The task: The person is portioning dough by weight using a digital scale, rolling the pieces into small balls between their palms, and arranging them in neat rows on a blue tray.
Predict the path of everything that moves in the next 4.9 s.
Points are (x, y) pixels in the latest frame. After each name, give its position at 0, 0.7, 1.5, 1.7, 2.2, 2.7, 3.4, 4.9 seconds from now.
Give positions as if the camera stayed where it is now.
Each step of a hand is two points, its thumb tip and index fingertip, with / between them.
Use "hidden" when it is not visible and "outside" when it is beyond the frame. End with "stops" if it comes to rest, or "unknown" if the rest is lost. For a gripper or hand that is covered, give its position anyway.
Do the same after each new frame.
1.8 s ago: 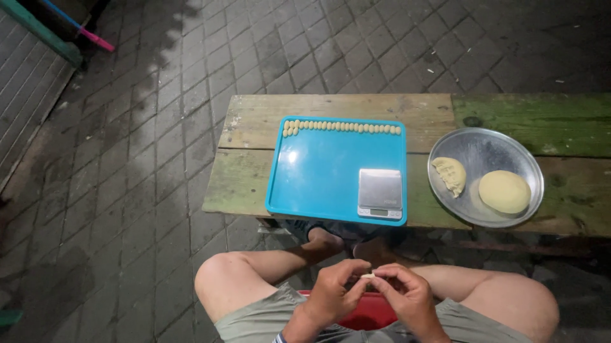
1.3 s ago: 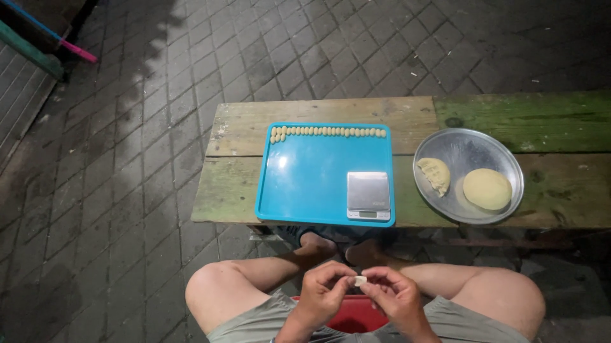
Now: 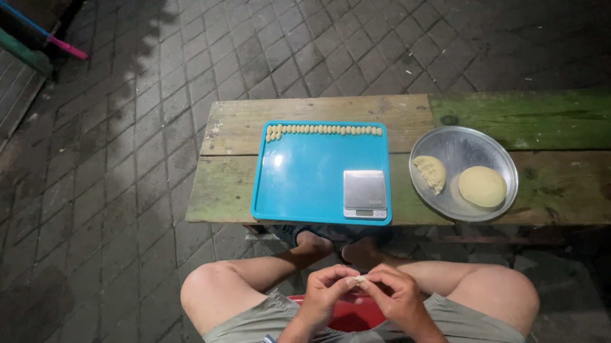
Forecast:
small pale dough piece: (360, 278) (358, 277) (358, 278) (364, 292) (360, 295) (356, 281) (361, 275) (361, 262)
left hand: (355, 279)/(358, 275) (351, 277)/(358, 270) (359, 281)/(364, 272) (366, 294)/(373, 277) (363, 300)/(363, 288) (357, 283)/(359, 280) (359, 281)/(360, 269) (359, 268)/(358, 251)
right hand: (362, 282)/(363, 283) (364, 279)/(363, 280) (366, 282)/(363, 285) (369, 286)/(366, 292) (364, 288)/(363, 300) (364, 282)/(362, 295) (364, 280)/(360, 286) (369, 266)/(369, 262)

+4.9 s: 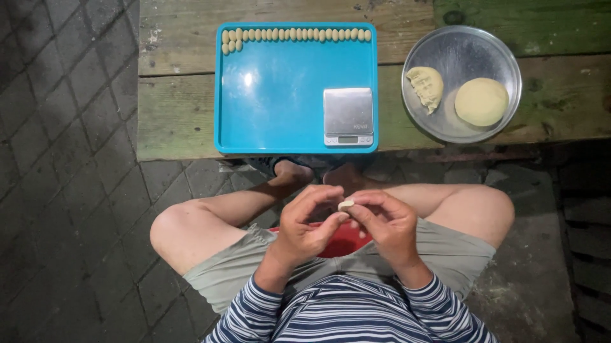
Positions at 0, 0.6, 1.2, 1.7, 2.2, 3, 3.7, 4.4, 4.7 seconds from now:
left hand: (344, 212)/(343, 193) (340, 209)/(345, 202) (335, 207)/(345, 200) (336, 208)/(344, 196) (336, 208)/(339, 191) (334, 206)/(341, 195) stops
right hand: (354, 206)/(354, 202) (349, 211)/(351, 204) (347, 209)/(350, 204) (346, 211)/(349, 207) (351, 209)/(351, 206) (345, 212)/(347, 206) stops

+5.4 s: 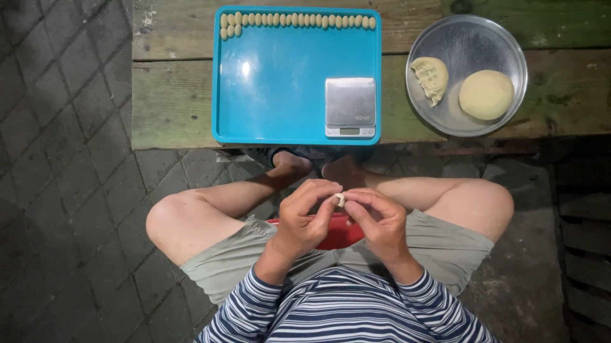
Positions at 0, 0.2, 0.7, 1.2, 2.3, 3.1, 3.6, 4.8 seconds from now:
left hand: (334, 197)/(341, 186) (334, 200)/(346, 190) (335, 198)/(341, 181) (334, 198)/(344, 192) (334, 198)/(338, 191) (335, 198)/(343, 188) (340, 204)/(340, 184) (343, 203)/(347, 199)
right hand: (345, 203)/(344, 198) (342, 204)/(346, 198) (345, 203)/(347, 197) (343, 205)/(346, 199) (341, 205)/(345, 198) (347, 201)/(348, 199) (354, 196)/(351, 193) (356, 199)/(352, 197)

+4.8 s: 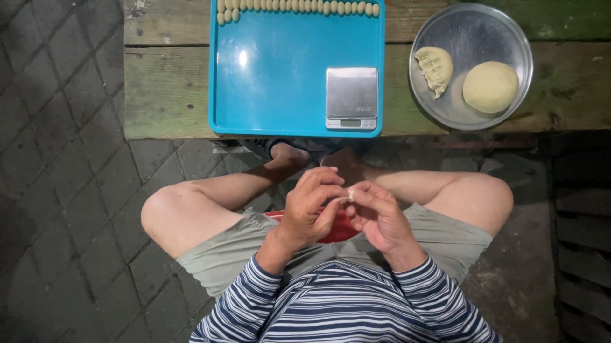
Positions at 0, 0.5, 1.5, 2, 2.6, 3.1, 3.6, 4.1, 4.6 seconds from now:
small pale dough piece: (350, 194) (344, 193) hidden hidden hidden (343, 231) hidden hidden hidden
left hand: (343, 197)/(348, 193) (329, 186)/(337, 167) (296, 203)/(340, 145) (306, 216)/(340, 164) (296, 217)/(320, 166) (309, 203)/(334, 136) (373, 221)/(366, 152) (371, 212)/(364, 138) (370, 232)/(362, 146)
right hand: (356, 192)/(351, 190) (347, 195)/(345, 186) (332, 329)/(302, 233) (349, 276)/(345, 211) (315, 298)/(299, 210) (358, 250)/(357, 173) (389, 183)/(333, 161) (399, 178)/(345, 150) (406, 198)/(368, 138)

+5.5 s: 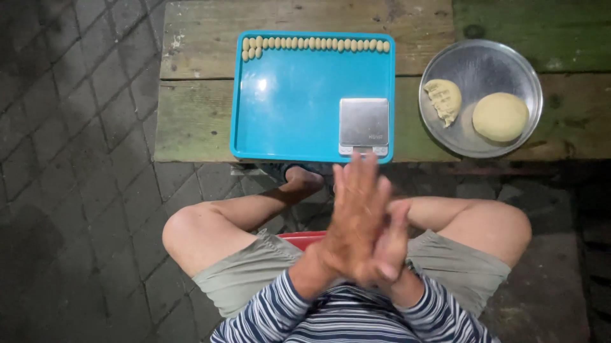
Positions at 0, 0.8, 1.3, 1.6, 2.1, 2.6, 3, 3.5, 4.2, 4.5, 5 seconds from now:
left hand: (392, 281)/(388, 187) (389, 231)/(380, 158) (382, 228)/(376, 156) (391, 260)/(400, 178) (382, 240)/(384, 160) (411, 220)/(392, 164) (386, 262)/(388, 179) (386, 251)/(387, 171) (399, 256)/(397, 175) (390, 237)/(378, 165) (384, 238)/(375, 164)
right hand: (415, 204)/(364, 166) (414, 210)/(379, 211) (421, 202)/(372, 159) (408, 189)/(365, 156) (403, 196)/(376, 157) (404, 200)/(360, 187) (409, 191)/(363, 155) (414, 184)/(364, 153) (416, 193)/(374, 162) (401, 243)/(407, 170) (400, 192)/(356, 164)

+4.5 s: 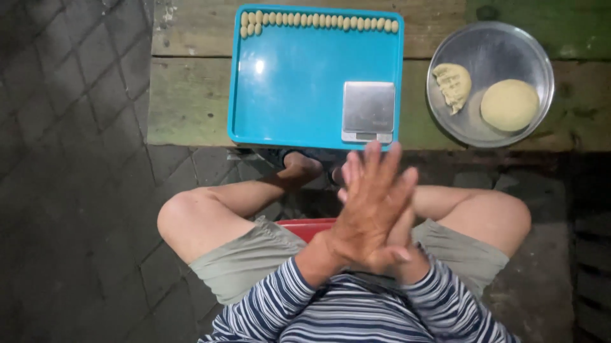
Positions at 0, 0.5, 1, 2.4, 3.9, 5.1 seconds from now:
left hand: (394, 234)/(385, 159) (389, 235)/(382, 159) (405, 266)/(413, 180) (394, 222)/(392, 148) (403, 221)/(394, 152) (400, 249)/(400, 174)
right hand: (406, 240)/(412, 165) (405, 188)/(360, 157) (407, 189)/(356, 159) (397, 185)/(356, 170) (428, 175)/(370, 145) (430, 177)/(382, 140)

